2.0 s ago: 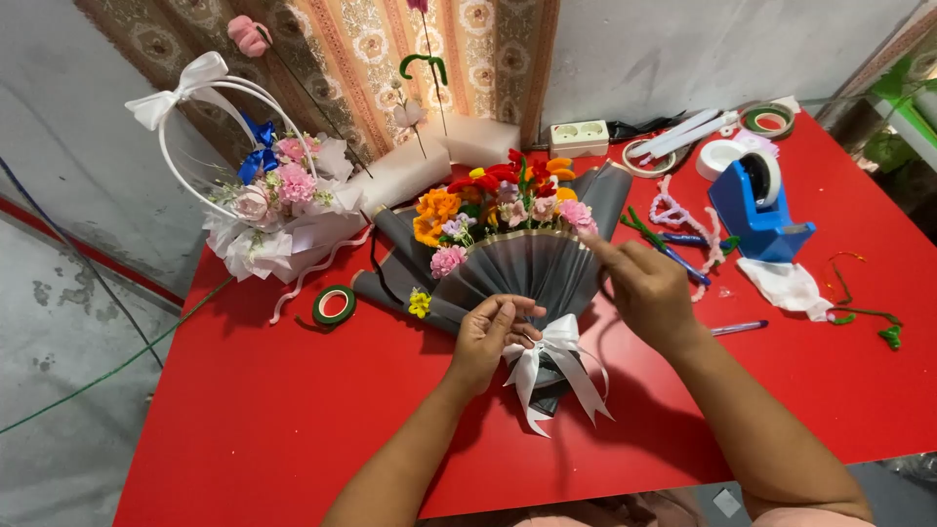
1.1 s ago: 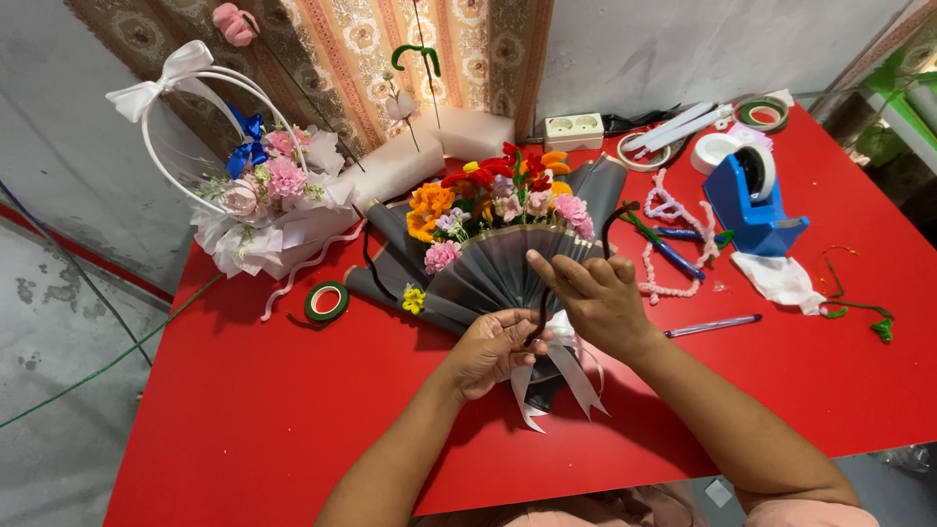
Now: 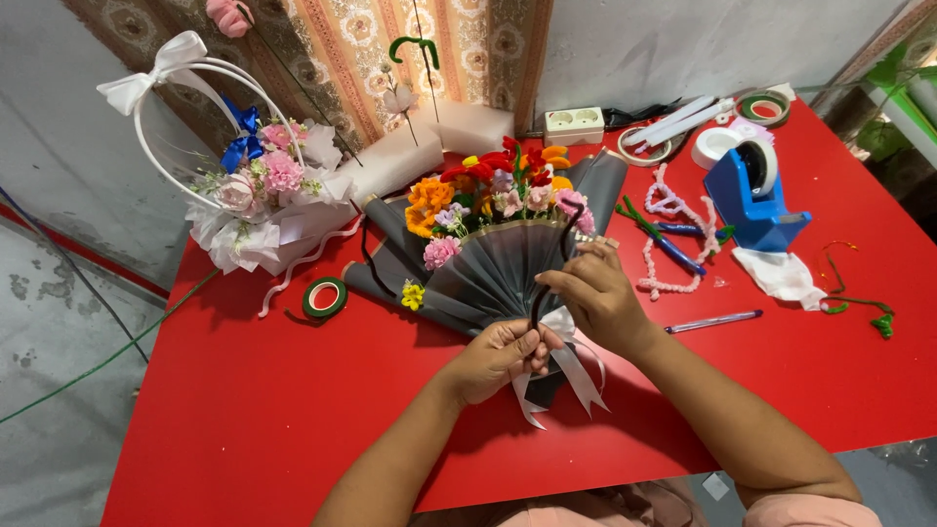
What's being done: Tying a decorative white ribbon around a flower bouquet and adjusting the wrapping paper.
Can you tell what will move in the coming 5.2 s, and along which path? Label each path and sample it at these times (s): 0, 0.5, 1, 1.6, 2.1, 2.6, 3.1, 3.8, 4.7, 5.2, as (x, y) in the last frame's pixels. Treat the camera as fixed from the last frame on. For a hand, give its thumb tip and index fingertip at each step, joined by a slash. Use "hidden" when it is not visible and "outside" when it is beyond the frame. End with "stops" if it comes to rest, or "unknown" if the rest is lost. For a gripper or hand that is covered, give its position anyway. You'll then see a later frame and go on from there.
dark brown pipe cleaner: (562, 256) (583, 272) (574, 272) (533, 317) (524, 314) (507, 299) (519, 305) (527, 313) (510, 297) (522, 308)
left hand: (539, 334)/(558, 344) (544, 331)/(551, 287) (510, 305)/(529, 285) (531, 335)/(522, 354) (528, 322)/(551, 323) (515, 314)/(526, 276) (518, 320)/(540, 304) (528, 326)/(551, 319) (514, 311)/(530, 282) (521, 320)/(542, 318)
right hand: (553, 283)/(543, 280) (529, 302)/(528, 302) (529, 307)/(522, 305) (538, 306)/(534, 309) (532, 299)/(518, 303) (529, 312)/(520, 313) (531, 301)/(531, 299) (537, 301)/(535, 303) (530, 307)/(525, 308) (530, 301)/(535, 304)

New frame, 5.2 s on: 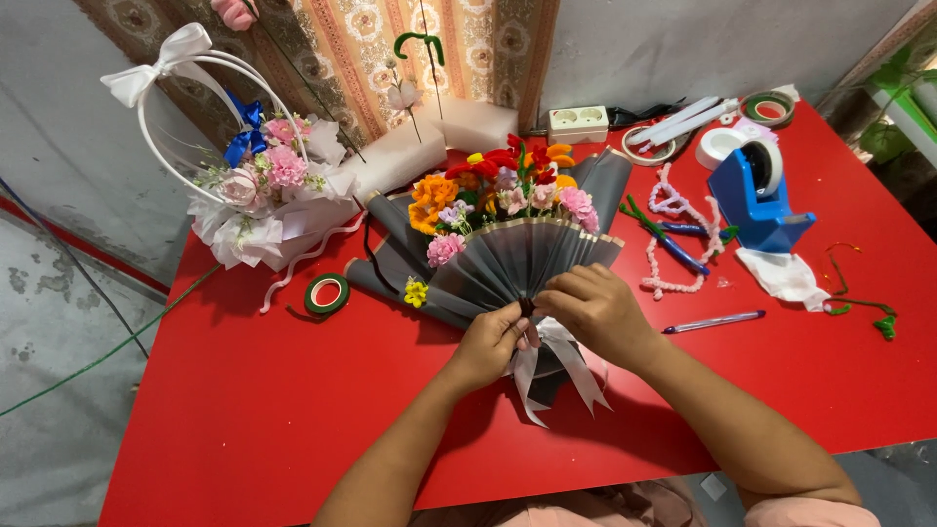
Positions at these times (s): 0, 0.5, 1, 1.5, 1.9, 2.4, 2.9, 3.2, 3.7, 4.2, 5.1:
dark brown pipe cleaner: (526, 306) (531, 313) (519, 296) (519, 302) (516, 297) (514, 291) (525, 305) (523, 304) (517, 295) (523, 297) (531, 315)
left hand: (524, 319)/(545, 316) (531, 323)/(556, 319) (524, 314)/(540, 284) (525, 317)/(544, 290) (523, 314)/(540, 284) (514, 304)/(530, 280) (524, 315)/(550, 312) (526, 315)/(551, 309) (522, 312)/(539, 284) (535, 305)/(546, 323) (530, 327)/(548, 327)
right hand: (534, 300)/(539, 303) (540, 294)/(533, 296) (527, 296)/(523, 307) (540, 297)/(541, 307) (533, 307)/(527, 310) (532, 300)/(537, 303) (541, 295)/(543, 294) (536, 291)/(527, 283) (524, 301)/(518, 296) (523, 312)/(532, 290) (538, 337)/(516, 300)

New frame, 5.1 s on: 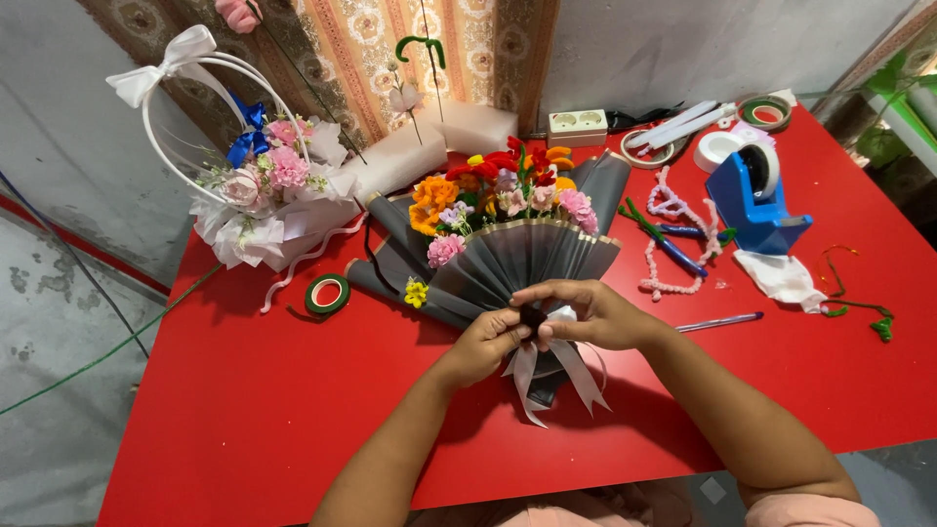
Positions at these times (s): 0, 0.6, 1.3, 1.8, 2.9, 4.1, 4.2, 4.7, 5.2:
left hand: (530, 328)/(548, 328) (542, 337)/(551, 336) (533, 323)/(544, 326) (540, 314)/(549, 316) (526, 315)/(529, 304) (530, 320)/(521, 307) (533, 322)/(528, 306) (531, 328)/(537, 320) (522, 311)/(523, 308)
right hand: (538, 336)/(517, 300) (540, 332)/(532, 321) (526, 320)/(523, 307) (531, 321)/(530, 305) (537, 305)/(531, 295) (531, 311)/(527, 312) (533, 312)/(529, 311) (533, 322)/(531, 322) (519, 299)/(524, 306)

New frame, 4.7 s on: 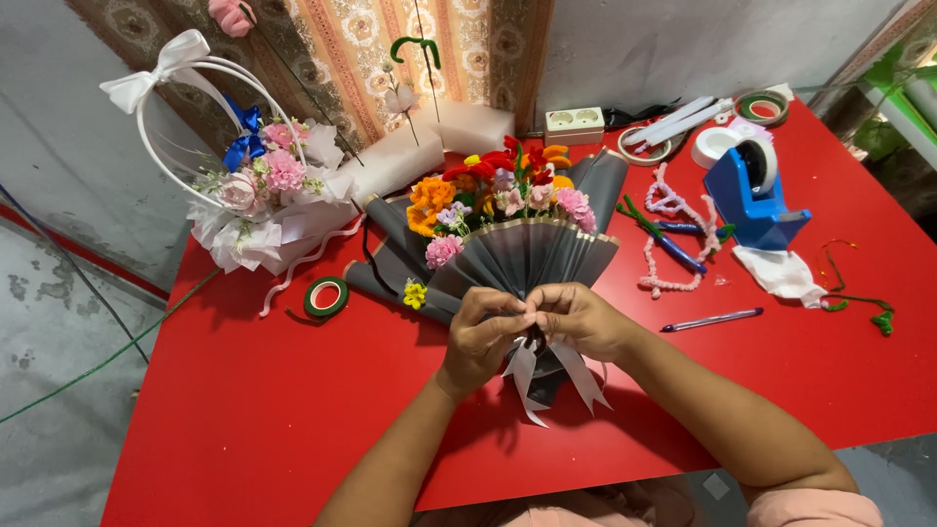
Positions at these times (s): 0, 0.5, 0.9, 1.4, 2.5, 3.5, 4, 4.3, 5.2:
dark brown pipe cleaner: (533, 331) (525, 310) (517, 302) (521, 305) (524, 309) (519, 311) (518, 306) stops
left hand: (528, 327)/(534, 319) (519, 310)/(520, 307) (507, 303)/(512, 297) (513, 303)/(518, 292) (520, 311)/(522, 305) (507, 300)/(522, 299) (516, 307)/(520, 294) stops
right hand: (530, 321)/(529, 321) (517, 298)/(522, 306) (532, 309)/(512, 290) (532, 298)/(528, 298) (524, 301)/(518, 295) (516, 313)/(513, 312) (517, 306)/(522, 293) stops

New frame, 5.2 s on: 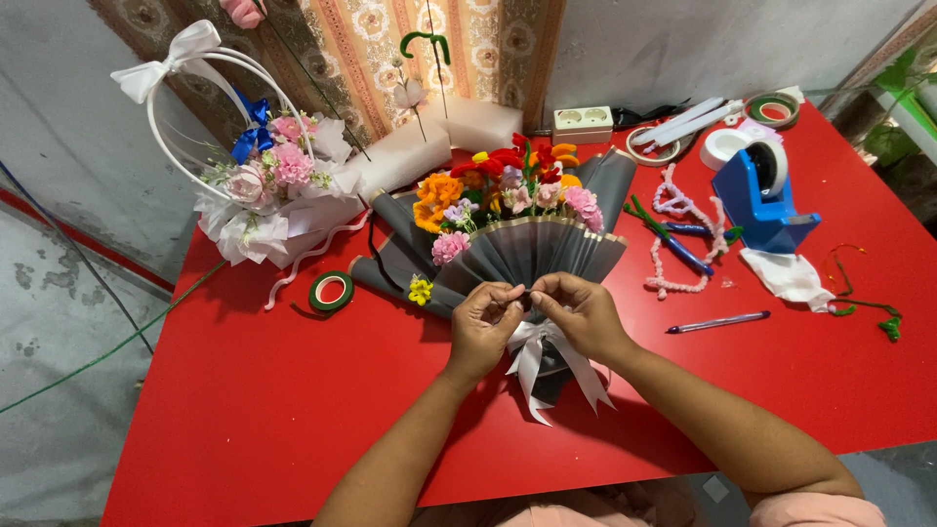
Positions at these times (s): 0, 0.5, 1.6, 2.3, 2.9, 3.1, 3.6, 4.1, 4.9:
left hand: (521, 304)/(523, 291) (519, 306)/(520, 296) (523, 304)/(523, 302) (531, 314)/(528, 315) (525, 307)/(528, 301) (524, 304)/(524, 300) (523, 306)/(521, 306) (524, 305)/(520, 295) (520, 300)/(519, 297)
right hand: (526, 297)/(526, 292) (526, 305)/(527, 297) (521, 309)/(517, 310) (534, 308)/(530, 306) (542, 293)/(535, 297) (534, 300)/(533, 291) (529, 306)/(526, 299) stops

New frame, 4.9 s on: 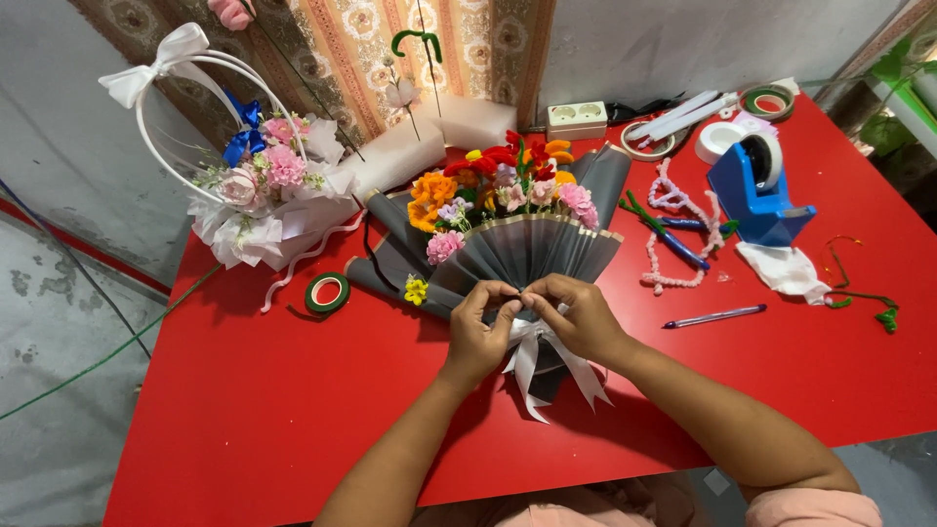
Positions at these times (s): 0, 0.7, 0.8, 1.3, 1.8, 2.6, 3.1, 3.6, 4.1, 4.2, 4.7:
left hand: (515, 300)/(514, 296) (520, 310)/(521, 300) (520, 311)/(523, 301) (523, 316)/(525, 306) (524, 314)/(522, 304) (520, 316)/(521, 309) (525, 313)/(525, 324) (511, 301)/(508, 297) (515, 303)/(515, 298) (516, 303)/(513, 304) (516, 302)/(517, 298)
right hand: (525, 296)/(522, 298) (535, 297)/(524, 300) (535, 298)/(525, 300) (530, 306)/(524, 306) (525, 305)/(524, 311) (528, 313)/(522, 312) (528, 313)/(532, 324) (523, 297)/(517, 288) (526, 306)/(535, 319) (525, 304)/(525, 315) (523, 309)/(533, 314)

